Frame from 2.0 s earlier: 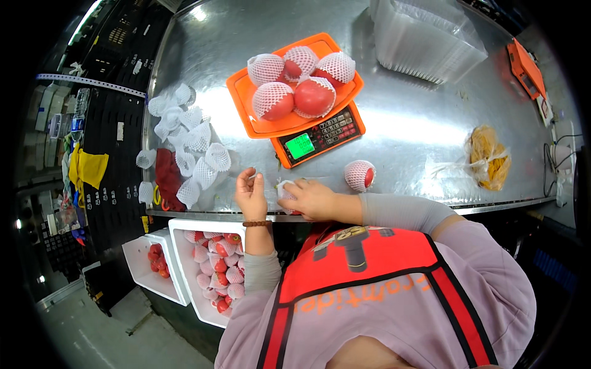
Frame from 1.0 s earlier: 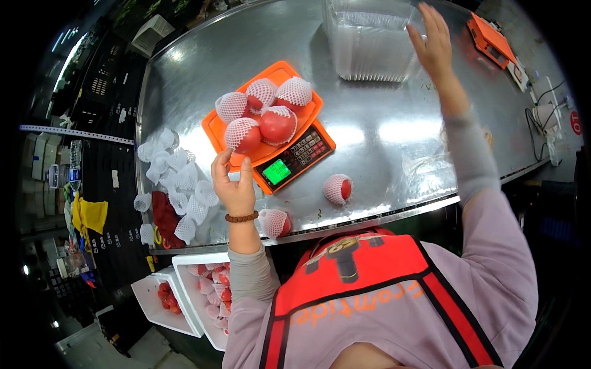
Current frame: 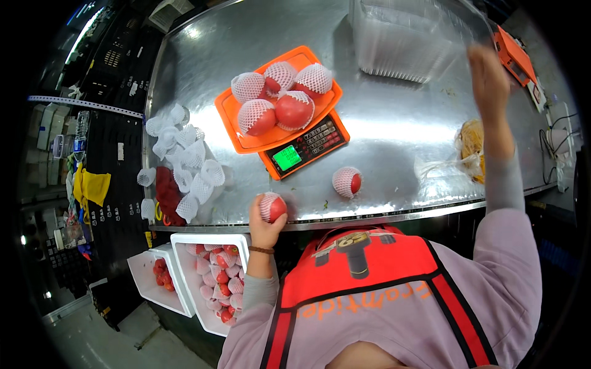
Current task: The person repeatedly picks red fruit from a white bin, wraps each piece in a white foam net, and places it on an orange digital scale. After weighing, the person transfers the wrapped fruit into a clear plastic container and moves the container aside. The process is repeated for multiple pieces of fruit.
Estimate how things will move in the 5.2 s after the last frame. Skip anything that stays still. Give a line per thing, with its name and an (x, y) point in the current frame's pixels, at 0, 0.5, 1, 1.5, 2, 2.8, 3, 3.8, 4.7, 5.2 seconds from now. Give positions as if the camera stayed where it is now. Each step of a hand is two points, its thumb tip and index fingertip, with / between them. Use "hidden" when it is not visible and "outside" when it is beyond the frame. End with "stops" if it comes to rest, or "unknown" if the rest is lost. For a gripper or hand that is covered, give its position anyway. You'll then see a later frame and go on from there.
tomato in white foam net: (272, 208) (215, 139) (250, 107) (307, 100) (303, 102) (297, 103) (297, 101) (434, 164) (453, 152) (453, 152)
large red tomato: (295, 111) (295, 111) (295, 116) (373, 154) (327, 204) (245, 199) stops
tomato in white foam net: (257, 117) (257, 117) (257, 117) (257, 117) (257, 117) (257, 117) (257, 117) (421, 178) (419, 171) (418, 168)
tomato in white foam net: (280, 78) (280, 78) (280, 78) (280, 78) (280, 78) (280, 78) (280, 78) (280, 78) (281, 72) (395, 144)
tomato in white foam net: (313, 80) (313, 80) (313, 80) (313, 80) (313, 80) (313, 80) (313, 80) (313, 80) (321, 74) (459, 145)
clear plastic clamshell container: (434, 42) (418, 143) stops
white foam net sleeve: (298, 96) (298, 96) (295, 100) (359, 146) (316, 196) (247, 191) stops
left hand: (283, 214)/(263, 193) (207, 146)/(203, 124) (273, 117)/(234, 88) (319, 116)/(306, 89) (223, 137)/(197, 123) (249, 204)/(232, 183) (262, 136)/(239, 106) (412, 192)/(419, 168) (278, 88)/(272, 59) (387, 158)/(392, 126)
right hand: (475, 58)/(474, 54) (407, 178)/(412, 165) (309, 133)/(284, 103) (370, 176)/(377, 138) (333, 222)/(321, 192) (293, 137)/(291, 101) (301, 122)/(291, 91) (431, 179)/(439, 155) (319, 94)/(314, 64) (446, 162)/(453, 132)

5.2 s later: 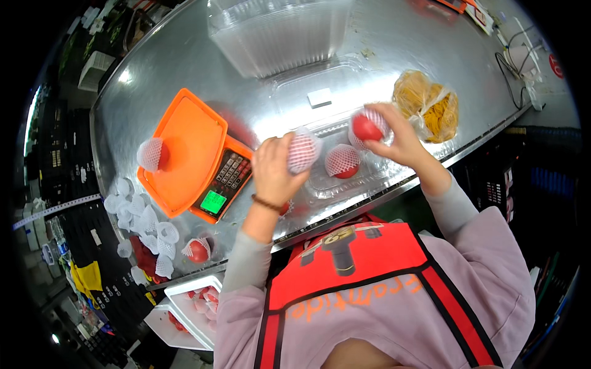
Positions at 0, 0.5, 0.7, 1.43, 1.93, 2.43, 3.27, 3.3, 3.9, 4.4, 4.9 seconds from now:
tomato in white foam net: (343, 161) (343, 161) (337, 164) (344, 155) (347, 153) (351, 157) (372, 159) stops
tomato in white foam net: (301, 151) (314, 146) (317, 144) (324, 145) stops
tomato in white foam net: (370, 127) (378, 162) (396, 164) stops
tomato in white foam net: (153, 154) (153, 154) (153, 154) (158, 144) (286, 166) (332, 174) (340, 179) stops
clear plastic clamshell container: (331, 132) (331, 132) (331, 132) (331, 132) (331, 132) (331, 132) (359, 152) (355, 157) (351, 161) (348, 154) (344, 152)
left hand: (302, 167)/(289, 134) (311, 161)/(306, 135) (311, 162)/(307, 136) (177, 137)/(146, 129) (294, 178)/(286, 149) (337, 193)/(342, 176) (265, 161)/(271, 152) (268, 159)/(274, 151) (306, 203)/(306, 202) (305, 192)/(305, 193) (311, 196)/(310, 207)
right hand: (368, 146)/(366, 108) (372, 176)/(374, 146) (343, 176)/(337, 147) (342, 166)/(337, 136) (338, 159)/(335, 130) (354, 171)/(341, 145) (407, 102)/(386, 103) (410, 116)/(392, 112) (405, 173)/(399, 173) (400, 166)/(396, 172) (446, 125)/(448, 124)

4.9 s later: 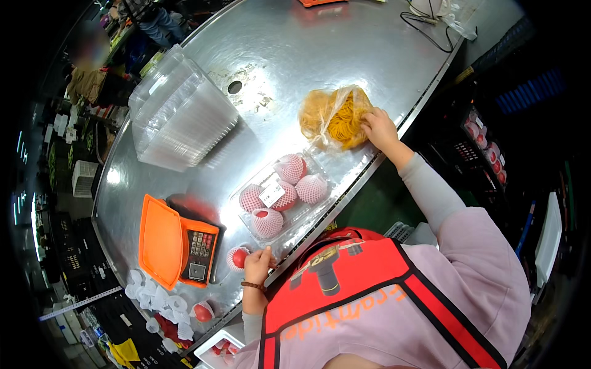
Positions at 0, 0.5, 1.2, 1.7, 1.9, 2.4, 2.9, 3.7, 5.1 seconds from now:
tomato in white foam net: (290, 168) (290, 168) (290, 168) (290, 168) (290, 168) (313, 166) hidden hidden hidden
tomato in white foam net: (282, 195) (282, 195) (282, 195) (282, 195) (282, 195) (328, 205) (475, 155) hidden hidden
tomato in white foam net: (311, 188) (311, 188) (311, 188) (311, 188) (311, 188) (350, 178) hidden hidden hidden
tomato in white foam net: (266, 222) (266, 222) (266, 222) (266, 222) (266, 222) (346, 229) hidden hidden hidden
clear plastic clamshell container: (279, 198) (277, 200) (281, 202) (273, 203) (282, 208) (335, 192) (481, 150) (509, 161) hidden
left hand: (266, 246)/(271, 254) (321, 219)/(321, 212) (263, 199)/(244, 183) (313, 182)/(310, 165) (277, 124)/(284, 123) (289, 188)/(299, 177) (451, 119)/(443, 115) (365, 166)/(356, 155) (218, 304)/(199, 310)
right hand: (363, 121)/(366, 119) (337, 213)/(337, 217) (318, 187)/(331, 175) (298, 189)/(313, 162) (299, 193)/(313, 162) (363, 168)/(367, 142) (485, 171)/(477, 157) (499, 137)/(499, 136) (230, 278)/(226, 277)

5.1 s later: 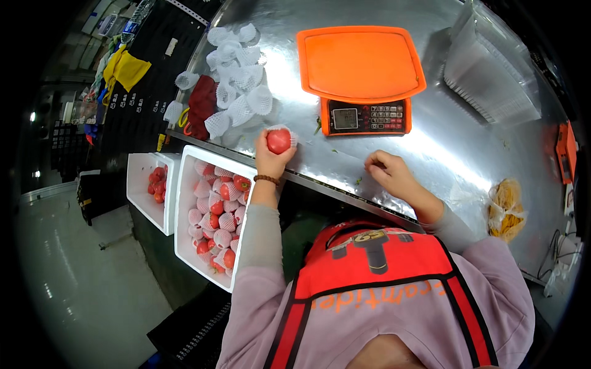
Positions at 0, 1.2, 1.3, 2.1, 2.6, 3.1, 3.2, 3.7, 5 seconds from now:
large red tomato: (279, 140) (250, 140) (258, 138) (279, 146) (277, 143) (293, 129) (294, 122) (313, 156) (354, 134)
white foam net sleeve: (288, 135) (279, 189) (279, 189) hidden hidden hidden hidden hidden hidden
white foam net sleeve: (260, 100) (253, 107) (250, 117) (273, 120) (267, 127) (297, 126) (297, 120) (313, 160) (365, 139)
left hand: (296, 151)/(269, 128) (255, 152)/(239, 128) (262, 150)/(237, 125) (275, 139)/(273, 130) (267, 138)/(273, 128) (287, 136)/(273, 115) (288, 129)/(271, 114) (297, 144)/(303, 129) (324, 107)/(332, 108)
right hand: (370, 168)/(365, 160) (263, 98)/(268, 95) (261, 105)/(265, 100) (285, 135)/(282, 127) (288, 142)/(285, 137) (301, 153)/(308, 110) (300, 154)/(310, 105) (320, 125)/(321, 128) (328, 130)/(334, 116)

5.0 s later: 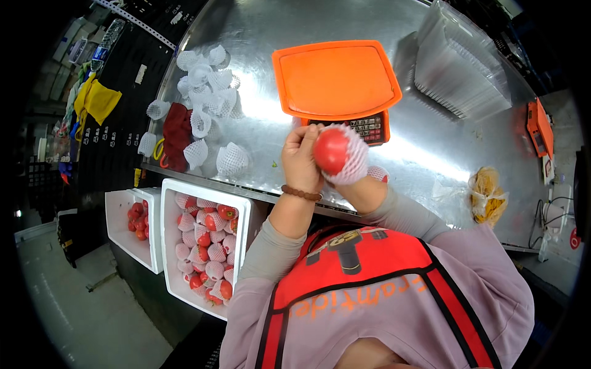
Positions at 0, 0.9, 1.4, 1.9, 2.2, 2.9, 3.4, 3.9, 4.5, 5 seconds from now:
large red tomato: (339, 153) (336, 144) (314, 131) (319, 72) (337, 63) (337, 73) stops
white foam net sleeve: (351, 157) (326, 133) (314, 122) (316, 64) (335, 56) (338, 68) stops
red tomato with green stem: hidden hidden hidden (189, 286) (189, 286) (194, 282) (192, 285) (192, 241) (218, 234) (142, 237)
white foam net sleeve: hidden hidden hidden (192, 293) (192, 293) hidden hidden (218, 207) (240, 205) (200, 161)
left hand: (307, 130)/(314, 130) (342, 158)/(321, 116) (332, 148)/(328, 119) (229, 201)/(209, 190) (219, 267)/(209, 271) (200, 279)/(191, 282) (196, 281)/(187, 288) (221, 248)/(203, 216) (217, 230)/(234, 199) (137, 241)/(142, 229)
right hand: (312, 151)/(316, 137) (344, 122)/(340, 120) (331, 160)/(327, 91) (323, 83)/(321, 53) (339, 65)/(344, 38) (358, 75)/(370, 48) (281, 192)/(262, 159) (235, 222)/(225, 200) (262, 162)/(260, 164) (251, 124)/(258, 117)

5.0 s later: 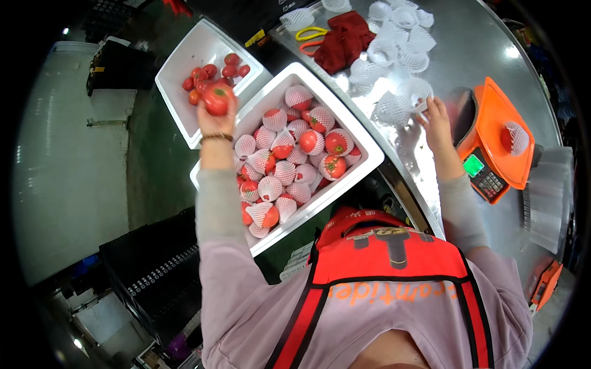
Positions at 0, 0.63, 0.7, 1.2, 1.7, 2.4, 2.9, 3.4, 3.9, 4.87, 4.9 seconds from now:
white foam net sleeve: (415, 94) (351, 52) (343, 68) (343, 68) hidden hidden hidden hidden hidden hidden hidden
red tomato with green stem: (248, 214) (248, 214) (248, 214) (243, 208) (310, 162) (416, 171) (430, 175) (437, 176) (425, 164) (452, 190) (452, 194)
white foam net sleeve: hidden hidden hidden hidden (320, 132) (449, 166) (441, 153) (438, 143) (435, 148) (447, 187) (445, 192)
left hand: (202, 99)/(216, 91) (247, 190)/(239, 186) (248, 194)/(241, 190) (250, 220)/(238, 198) (282, 169)/(307, 141) (384, 145)/(422, 153) (416, 176)/(417, 143) (428, 187)/(424, 145) (414, 154)/(403, 136) (432, 199)/(430, 154) (431, 201)/(431, 158)
right hand: (428, 99)/(429, 96) (394, 59)/(407, 39) (395, 68)/(405, 47) (331, 163)/(326, 142) (339, 154)/(337, 142) (471, 161)/(464, 160) (453, 158)/(452, 157) (447, 145)/(442, 138) (437, 164)/(443, 156) (472, 174)/(468, 170) (472, 174)/(468, 169)

